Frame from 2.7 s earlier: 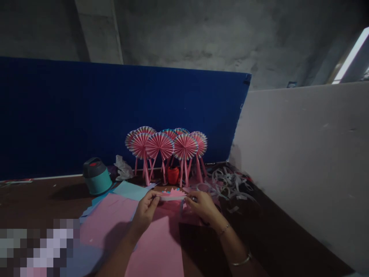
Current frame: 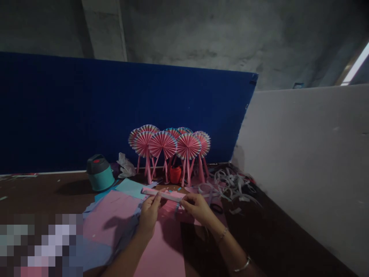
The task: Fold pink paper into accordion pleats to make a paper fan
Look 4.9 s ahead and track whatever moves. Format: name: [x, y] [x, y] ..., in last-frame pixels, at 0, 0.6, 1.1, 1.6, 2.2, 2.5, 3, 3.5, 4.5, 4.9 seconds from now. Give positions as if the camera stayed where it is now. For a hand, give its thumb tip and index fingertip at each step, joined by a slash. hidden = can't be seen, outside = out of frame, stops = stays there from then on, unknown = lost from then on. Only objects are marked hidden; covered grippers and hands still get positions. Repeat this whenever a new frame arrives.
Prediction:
pink pleated paper with blue edges: [164, 195] [164, 195] [164, 195] [142, 200] [166, 200] [168, 200] [169, 198] [177, 194] stops
white tape backing strip: hidden hidden hidden [204, 203] [200, 191] hidden hidden hidden hidden hidden
left hand: [163, 191]/[166, 190] [162, 192]/[166, 190] [163, 193]/[168, 191] [148, 196]/[154, 192] [168, 195]/[170, 196] [173, 199]/[173, 201] [155, 189]/[156, 193] [161, 190]/[159, 189] [161, 192]/[160, 191] [163, 191]/[160, 194]
right hand: [179, 201]/[182, 208] [181, 200]/[182, 208] [184, 199]/[183, 205] [198, 183]/[196, 190] [201, 194]/[201, 186] [175, 206]/[172, 204] [180, 203]/[188, 207] [184, 200]/[192, 204] [191, 195]/[189, 197] [197, 186]/[197, 182]

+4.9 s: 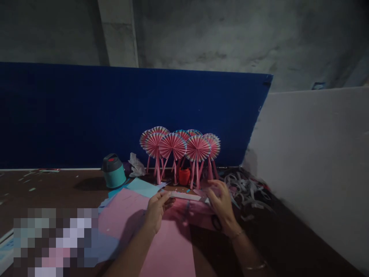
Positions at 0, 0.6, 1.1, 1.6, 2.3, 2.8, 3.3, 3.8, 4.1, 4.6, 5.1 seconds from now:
pink pleated paper with blue edges: [186, 196] [181, 203] [181, 203] [181, 204] [181, 204] [181, 195] [155, 176] [156, 178] [157, 177] [177, 187] [172, 193]
pink pleated paper with blue edges: [177, 206] [177, 206] [177, 206] [177, 206] [177, 206] [177, 206] [177, 206] [163, 202] [162, 203] [172, 197] [179, 196]
white tape backing strip: hidden hidden hidden hidden [186, 204] [195, 197] [207, 204] hidden hidden hidden hidden
left hand: [173, 192]/[170, 195] [184, 202]/[185, 206] [184, 202]/[185, 206] [185, 202]/[185, 207] [187, 204]/[186, 207] [171, 192]/[170, 193] [137, 182]/[139, 180] [141, 185]/[140, 186] [141, 185]/[140, 186] [164, 189]/[163, 188] [165, 191]/[165, 185]
right hand: [207, 189]/[207, 185] [189, 206]/[188, 212] [190, 208]/[187, 212] [190, 209]/[186, 211] [188, 208]/[187, 212] [203, 194]/[202, 197] [212, 186]/[214, 186] [162, 204]/[169, 196] [168, 201]/[167, 202] [177, 202]/[175, 202] [180, 200]/[177, 202]

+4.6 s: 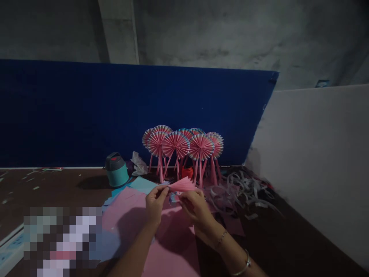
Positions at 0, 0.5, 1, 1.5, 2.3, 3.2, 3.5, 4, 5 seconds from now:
pink pleated paper with blue edges: [180, 185] [176, 192] stops
pink pleated paper with blue edges: [180, 197] [187, 196] [191, 194] [192, 192] [185, 195] [185, 201] [185, 203] stops
left hand: [168, 188]/[167, 187] [169, 189]/[169, 184] [173, 191]/[174, 189] [174, 193]/[175, 192] [177, 192]/[178, 190] [174, 190]/[174, 187] [174, 192]/[173, 187] [180, 196]/[176, 187] [178, 192]/[180, 187]
right hand: [182, 200]/[179, 200] [185, 199]/[182, 201] [193, 195]/[189, 194] [196, 194]/[188, 190] [190, 197]/[181, 186] [187, 197]/[178, 187] [188, 197]/[178, 187] [188, 197]/[179, 187] [184, 200]/[175, 189]

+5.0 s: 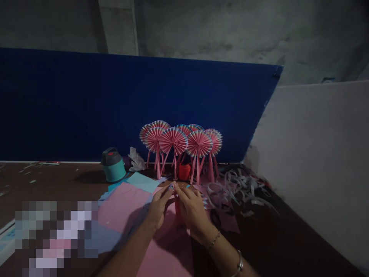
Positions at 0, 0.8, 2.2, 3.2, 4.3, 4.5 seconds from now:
pink pleated paper with blue edges: [174, 189] [168, 193] [162, 196] [158, 197] [159, 196] [161, 195]
pink pleated paper with blue edges: [178, 203] [169, 206] [163, 206] [159, 206] [158, 198] [160, 196]
left hand: [174, 189]/[176, 183] [159, 180]/[161, 181] [150, 182]/[151, 183] [143, 181]/[145, 183] [143, 181]/[146, 185] [148, 180]/[150, 181]
right hand: [179, 197]/[171, 185] [181, 204]/[171, 191] [176, 211]/[165, 197] [179, 213]/[166, 199] [169, 213]/[167, 207] [173, 209]/[171, 214]

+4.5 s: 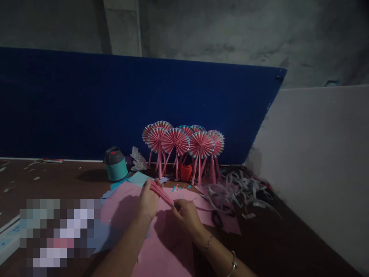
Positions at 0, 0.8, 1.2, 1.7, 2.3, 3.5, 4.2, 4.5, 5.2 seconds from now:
pink pleated paper with blue edges: [163, 195] [164, 197] [169, 196] [174, 197] [170, 195] [169, 193] [170, 192] [174, 196] [174, 195]
pink pleated paper with blue edges: [162, 196] [164, 199] [169, 197] [174, 199] [170, 196] [169, 194] [170, 193] [174, 196] [174, 196]
left hand: [150, 179]/[153, 180] [162, 178]/[161, 189] [173, 189]/[173, 187] [176, 193]/[176, 191] [167, 185]/[164, 186] [157, 180]/[156, 186] [168, 186]/[165, 188] [174, 190]/[172, 190] [175, 192]/[172, 193]
right hand: [175, 209]/[173, 214] [175, 210]/[171, 207] [175, 203]/[173, 202] [174, 198]/[172, 201] [175, 200]/[175, 206] [181, 200]/[177, 192] [176, 203]/[174, 198] [175, 199]/[174, 201] [177, 197]/[178, 206]

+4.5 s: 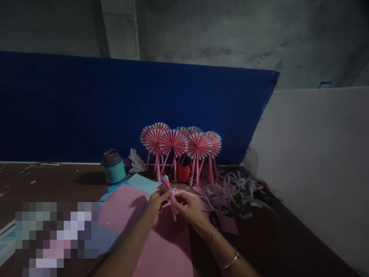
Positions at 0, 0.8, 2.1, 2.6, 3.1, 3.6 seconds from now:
pink pleated paper with blue edges: [171, 197] [171, 197] hidden [159, 187] stops
pink pleated paper with blue edges: [171, 198] [171, 197] hidden [160, 189] stops
right hand: [173, 201]/[172, 202] [174, 198]/[176, 207] [194, 185]/[192, 187] [188, 176]/[186, 177] [178, 173]/[178, 176] [171, 182]/[171, 182]

